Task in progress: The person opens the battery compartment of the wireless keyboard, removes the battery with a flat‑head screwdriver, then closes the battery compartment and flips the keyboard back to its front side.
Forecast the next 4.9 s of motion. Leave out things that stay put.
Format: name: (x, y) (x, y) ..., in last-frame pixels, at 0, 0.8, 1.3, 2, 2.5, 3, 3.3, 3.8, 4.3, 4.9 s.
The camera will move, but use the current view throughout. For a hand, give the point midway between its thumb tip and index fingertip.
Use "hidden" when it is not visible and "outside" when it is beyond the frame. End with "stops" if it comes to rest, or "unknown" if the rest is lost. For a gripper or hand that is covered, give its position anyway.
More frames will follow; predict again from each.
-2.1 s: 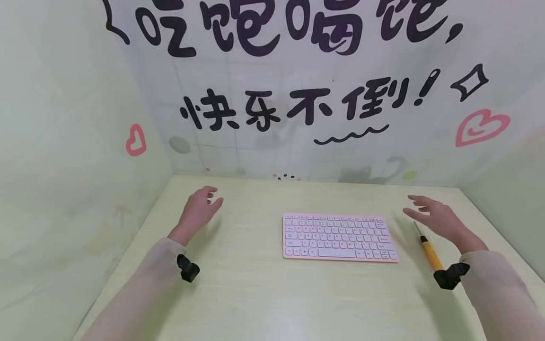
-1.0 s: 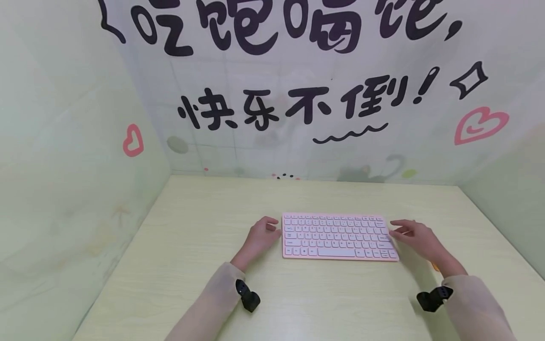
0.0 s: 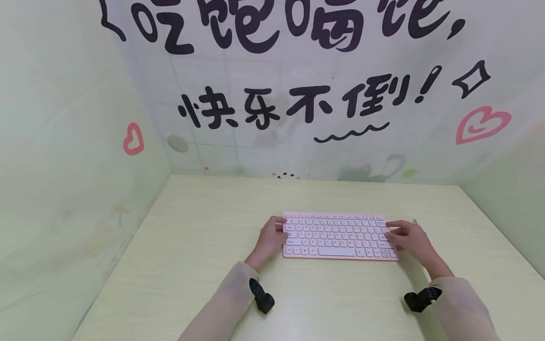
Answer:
pink wireless keyboard: (337, 235) (339, 234) (340, 230) (337, 225) (334, 221) (332, 218) (332, 215) (331, 211) (327, 207) (321, 205)
left hand: (288, 229) (289, 227) (288, 218) (288, 209) (286, 204) (285, 197) (286, 192) (288, 186) (287, 178) (288, 176)
right hand: (389, 232) (392, 232) (394, 227) (391, 223) (386, 221) (381, 219) (380, 218) (377, 218) (370, 219) (364, 219)

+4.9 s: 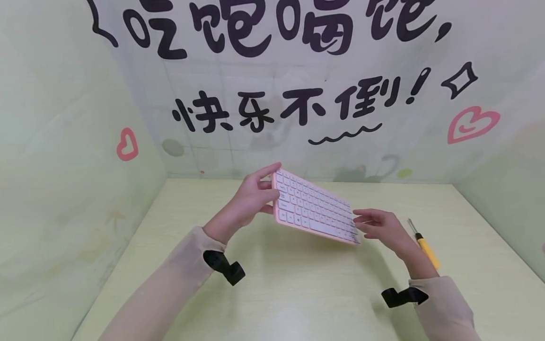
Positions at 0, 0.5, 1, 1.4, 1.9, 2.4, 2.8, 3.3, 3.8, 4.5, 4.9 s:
pink wireless keyboard: (316, 207) (313, 206) (313, 205) (313, 206) (313, 208) (314, 203) (316, 198) (317, 193) (321, 186) (330, 185) (336, 186)
left hand: (282, 177) (280, 177) (282, 178) (282, 179) (281, 181) (288, 177) (297, 172) (305, 165) (318, 157) (334, 151) (342, 148)
right hand: (358, 220) (344, 224) (331, 232) (324, 235) (322, 234) (329, 230) (333, 224) (337, 219) (339, 216) (344, 215) (346, 213)

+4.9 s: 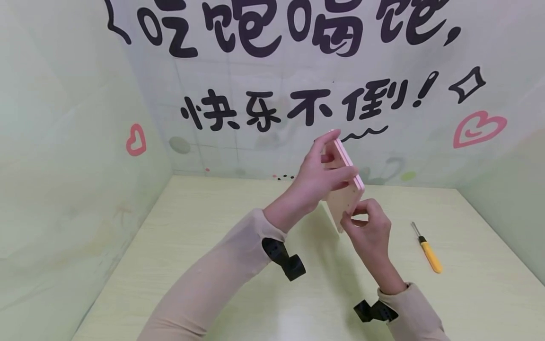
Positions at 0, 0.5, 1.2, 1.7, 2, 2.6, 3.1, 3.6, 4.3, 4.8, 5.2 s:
pink wireless keyboard: (342, 186) (345, 185) (346, 183) (348, 183) (350, 183) (360, 179) (363, 177) (362, 177) (358, 181) (354, 181) (349, 184)
small pink battery cover: hidden hidden hidden hidden hidden (364, 136) (374, 134) (383, 134) (387, 141) (388, 141) (385, 147)
left hand: (350, 149) (357, 147) (362, 144) (365, 148) (359, 153) (337, 179) (311, 196) (301, 200) (292, 197) (284, 196) (279, 196)
right hand: (352, 214) (354, 213) (353, 211) (355, 209) (356, 208) (364, 204) (367, 197) (372, 194) (378, 196) (393, 193) (404, 191)

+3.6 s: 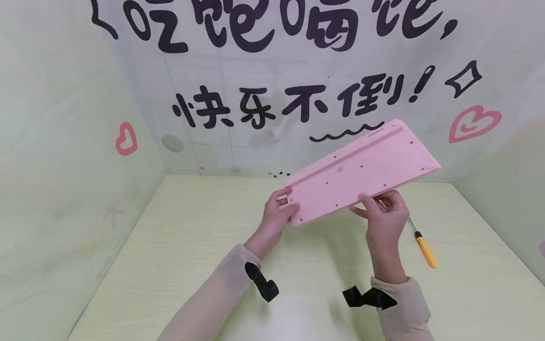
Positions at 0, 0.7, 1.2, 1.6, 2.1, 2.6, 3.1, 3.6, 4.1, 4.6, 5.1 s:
pink wireless keyboard: (359, 174) (354, 179) (350, 178) (345, 182) (335, 189) (332, 200) (334, 211) (341, 222) (341, 231) stops
small pink battery cover: (379, 131) (384, 138) (384, 138) (382, 144) (373, 155) (368, 171) (369, 188) (374, 202) (373, 213) stops
left hand: (296, 198) (288, 196) (279, 194) (274, 195) (269, 197) (271, 198) (279, 208) (290, 216) (291, 225) (291, 229) (290, 230)
right hand: (368, 192) (375, 194) (389, 191) (401, 188) (408, 190) (399, 204) (394, 214) (397, 231) (397, 242) stops

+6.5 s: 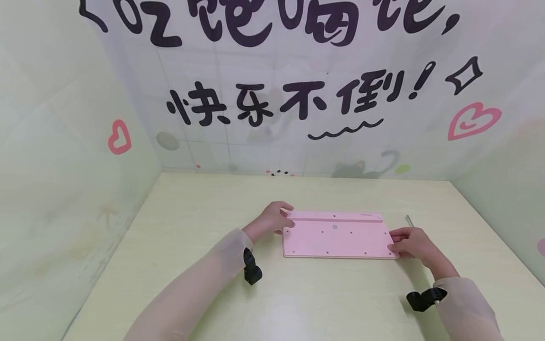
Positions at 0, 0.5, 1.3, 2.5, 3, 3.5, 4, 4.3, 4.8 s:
left hand: (296, 218) (323, 216) (350, 217) (365, 212) (364, 217) (367, 219) stops

